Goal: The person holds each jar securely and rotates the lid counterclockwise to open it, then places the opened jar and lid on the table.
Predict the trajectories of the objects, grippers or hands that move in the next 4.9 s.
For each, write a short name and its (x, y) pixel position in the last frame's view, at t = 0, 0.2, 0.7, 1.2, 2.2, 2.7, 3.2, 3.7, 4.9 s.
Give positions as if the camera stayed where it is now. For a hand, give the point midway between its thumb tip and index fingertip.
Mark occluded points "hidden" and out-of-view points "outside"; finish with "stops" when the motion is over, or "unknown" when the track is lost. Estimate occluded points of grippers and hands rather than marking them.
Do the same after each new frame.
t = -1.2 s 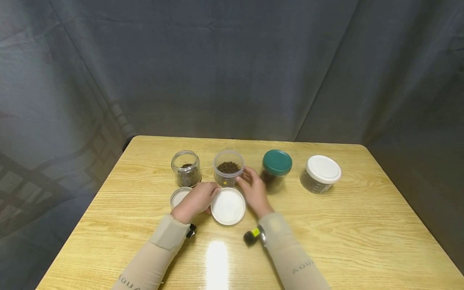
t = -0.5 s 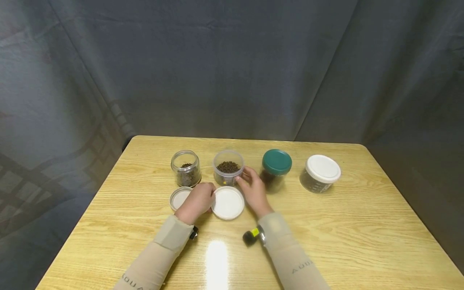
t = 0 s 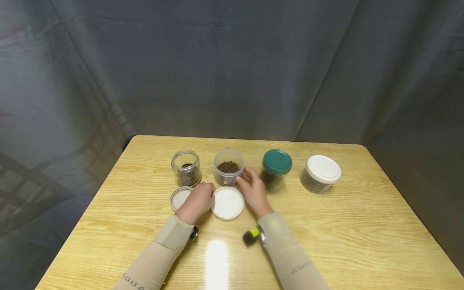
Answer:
left hand: (214, 198) (215, 197) (216, 194) (223, 195) (265, 176) (269, 170) (269, 170) stops
right hand: (242, 173) (242, 173) (243, 175) (253, 183) (291, 179) (288, 176) (285, 176) stops

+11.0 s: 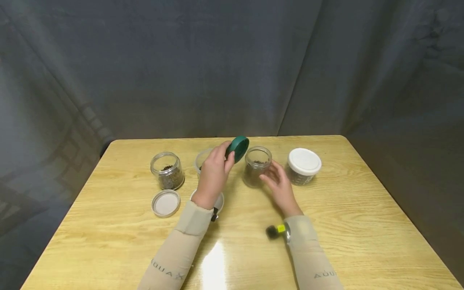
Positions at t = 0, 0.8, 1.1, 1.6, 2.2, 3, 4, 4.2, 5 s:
green lid: (238, 149) (242, 170) (247, 184) (252, 197) stops
left hand: (234, 148) (239, 162) (247, 173) (251, 186) (248, 196) (245, 197) (253, 192) (256, 193) (292, 174)
right hand: (268, 169) (269, 164) (269, 163) (270, 163) (270, 163) (270, 164) (281, 164) (290, 166) (333, 169)

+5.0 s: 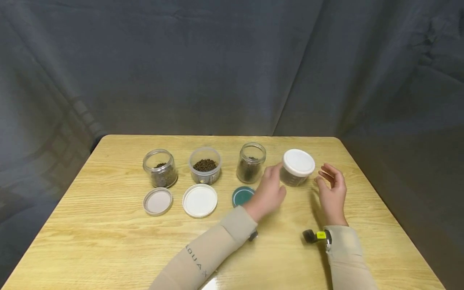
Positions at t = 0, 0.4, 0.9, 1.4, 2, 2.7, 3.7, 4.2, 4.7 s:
white plastic lid: (299, 162) (299, 162) (299, 163) (299, 166) (300, 174) (300, 181) stops
clear plastic jar with coffee beans: (294, 177) (294, 177) (295, 178) (297, 181) (297, 189) (298, 195) stops
left hand: (286, 175) (285, 169) (290, 168) (293, 170) (293, 180) (294, 187) stops
right hand: (327, 171) (321, 172) (314, 172) (313, 176) (313, 185) (315, 190) (320, 185) stops

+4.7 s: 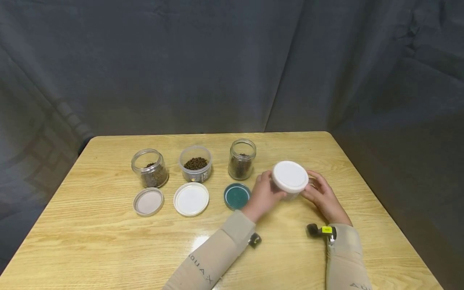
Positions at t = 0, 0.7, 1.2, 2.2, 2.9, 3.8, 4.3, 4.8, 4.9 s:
right hand: (308, 179) (307, 181) (309, 179) (308, 178) (306, 180) (308, 179) (304, 182) (296, 189) (295, 188)

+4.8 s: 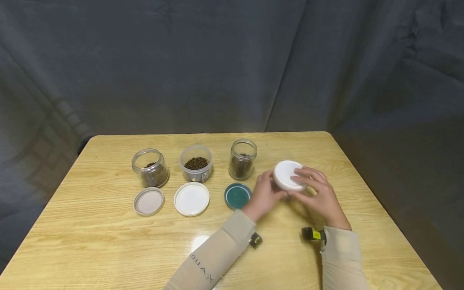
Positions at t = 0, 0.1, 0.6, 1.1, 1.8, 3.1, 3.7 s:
white plastic lid: (290, 176) (290, 176) (297, 170) (319, 172) (309, 191) (292, 198) (292, 199)
clear plastic jar with coffee beans: (287, 192) (287, 192) (288, 183) (291, 176) (289, 165) stops
left hand: (285, 183) (285, 183) (285, 182) (286, 178) (285, 168) (283, 165) (283, 165)
right hand: (296, 189) (296, 188) (306, 180) (337, 170) (328, 183) (306, 191) (306, 192)

